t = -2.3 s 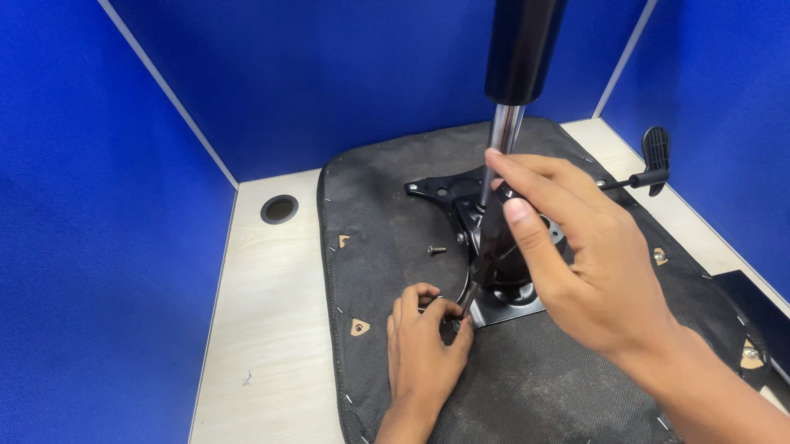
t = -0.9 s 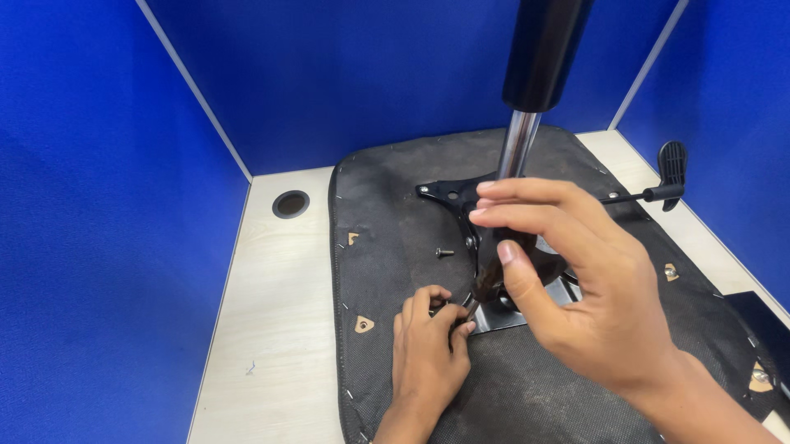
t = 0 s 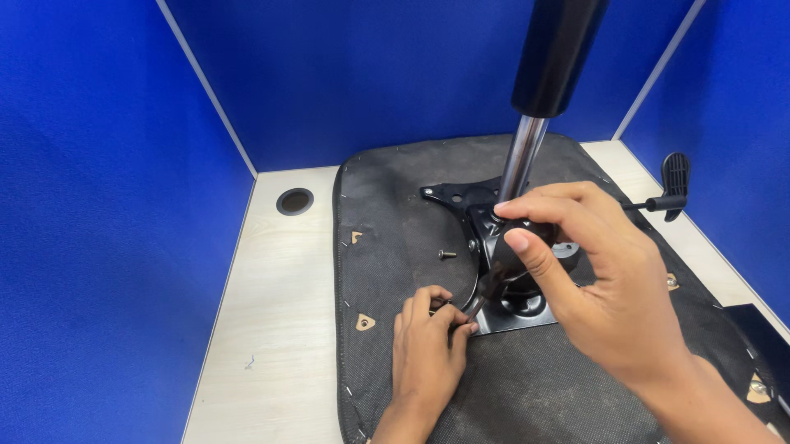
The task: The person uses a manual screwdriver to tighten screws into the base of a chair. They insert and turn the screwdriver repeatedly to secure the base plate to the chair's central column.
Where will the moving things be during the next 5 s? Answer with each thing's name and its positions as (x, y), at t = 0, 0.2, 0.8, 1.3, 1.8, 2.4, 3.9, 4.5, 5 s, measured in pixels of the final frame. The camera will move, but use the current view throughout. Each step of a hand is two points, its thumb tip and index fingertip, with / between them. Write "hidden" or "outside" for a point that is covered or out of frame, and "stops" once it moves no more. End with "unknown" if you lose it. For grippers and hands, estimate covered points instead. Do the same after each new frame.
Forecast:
right hand: (516, 238)/(509, 210) (527, 243)/(506, 205) (522, 253)/(528, 221) (545, 235)/(520, 208) (532, 260)/(501, 195) (549, 257)/(519, 204) (518, 244)/(495, 216) (530, 243)/(517, 194) (530, 243)/(512, 198)

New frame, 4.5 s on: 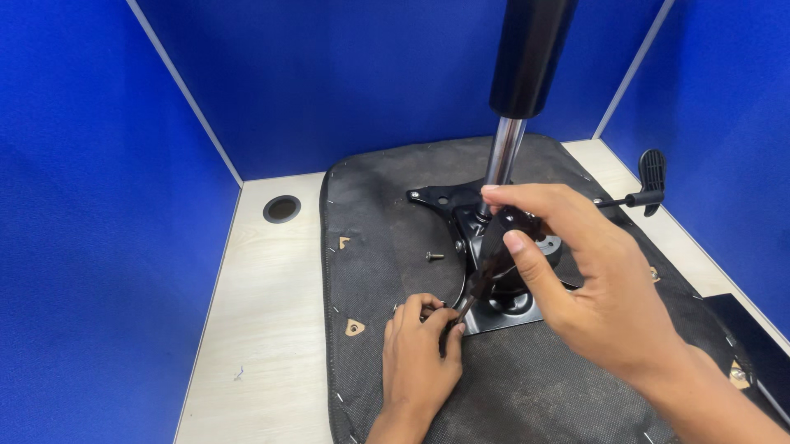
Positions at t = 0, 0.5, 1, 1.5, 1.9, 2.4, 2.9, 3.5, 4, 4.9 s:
right hand: (508, 241)/(494, 193) (508, 241)/(490, 197) (522, 232)/(497, 184) (510, 236)/(496, 191) (490, 251)/(492, 203) (502, 243)/(493, 213) (520, 227)/(500, 191) (512, 240)/(491, 214) (512, 239)/(500, 206) (503, 225)/(493, 195)

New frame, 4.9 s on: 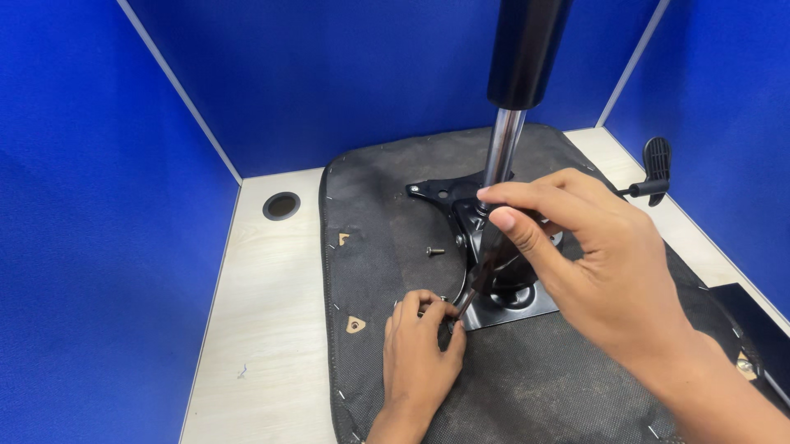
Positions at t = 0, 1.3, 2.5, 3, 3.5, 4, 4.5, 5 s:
right hand: (500, 219)/(489, 188) (512, 232)/(495, 171) (500, 230)/(477, 188) (513, 220)/(486, 189) (512, 223)/(481, 180) (507, 215)/(498, 164) (526, 203)/(499, 175) (496, 218)/(498, 188)

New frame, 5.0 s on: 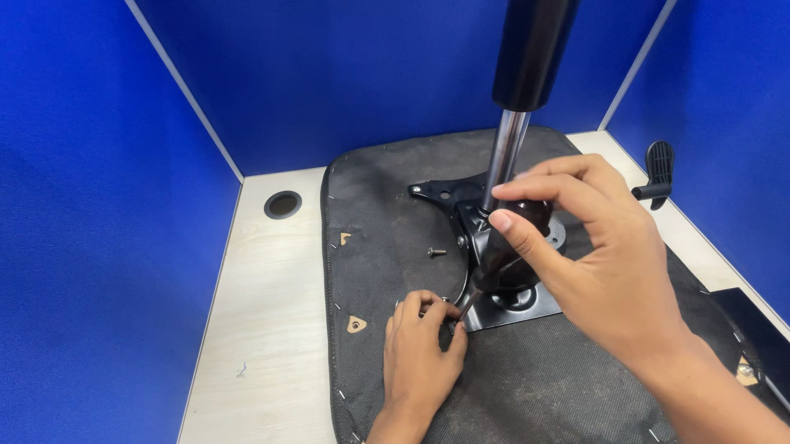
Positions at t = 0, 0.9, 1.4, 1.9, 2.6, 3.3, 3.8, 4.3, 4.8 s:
black-handled screwdriver: (497, 250) (487, 246) (486, 254) (488, 252) (481, 262) (493, 255) (465, 274) (451, 265) (483, 259)
left hand: (462, 327)/(455, 316) (461, 328)/(452, 314) (461, 330)/(453, 316) (469, 327)/(454, 316) (476, 336)/(451, 314) (466, 330)/(454, 316) stops
right hand: (501, 222)/(503, 192) (505, 226)/(491, 178) (448, 260)/(513, 224) (487, 228)/(489, 172) (466, 228)/(473, 202) (497, 189)/(499, 180) (455, 249)/(451, 218) (451, 221)/(427, 233) (461, 215)/(462, 240)

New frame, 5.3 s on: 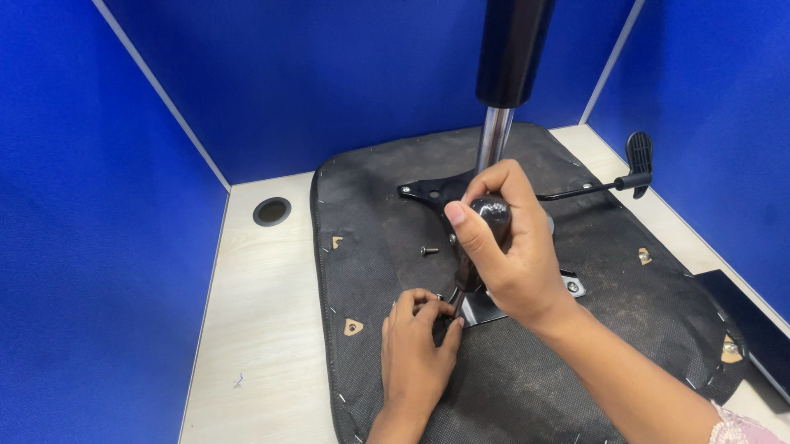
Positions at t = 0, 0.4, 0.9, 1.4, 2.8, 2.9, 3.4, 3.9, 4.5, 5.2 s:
black-handled screwdriver: (476, 249) (489, 238) (470, 234) (480, 247) (472, 252) (468, 246) (458, 250) (457, 248) (465, 247) (466, 242)
right hand: (451, 211)/(471, 206) (480, 193)/(503, 173) (472, 199)/(448, 162) (462, 210)/(465, 219) (471, 236)/(444, 214) (472, 229)/(463, 195) (433, 250)/(452, 202) (471, 235)/(443, 206) (463, 234)/(459, 187) (470, 234)/(459, 185)

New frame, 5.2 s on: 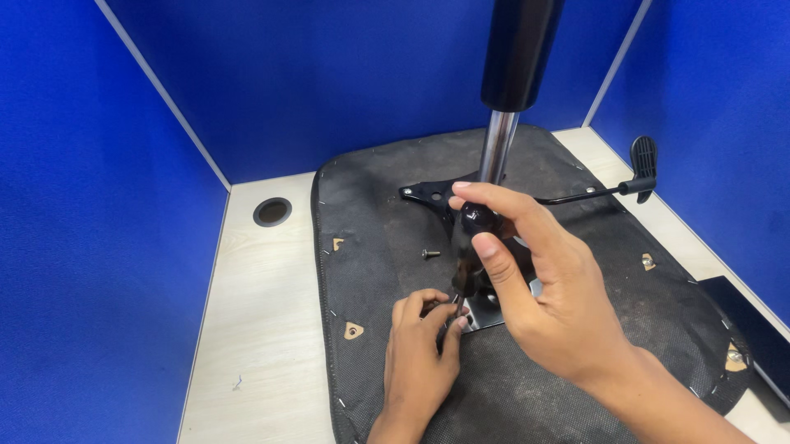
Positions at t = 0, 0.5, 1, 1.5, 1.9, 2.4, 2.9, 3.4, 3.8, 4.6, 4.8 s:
right hand: (475, 242)/(464, 191) (473, 232)/(476, 204) (473, 229)/(476, 187) (455, 248)/(459, 204) (481, 260)/(473, 214) (493, 238)/(478, 195) (489, 237)/(475, 193) (462, 246)/(471, 208) (496, 236)/(470, 195) (499, 226)/(478, 180) (466, 241)/(474, 187)

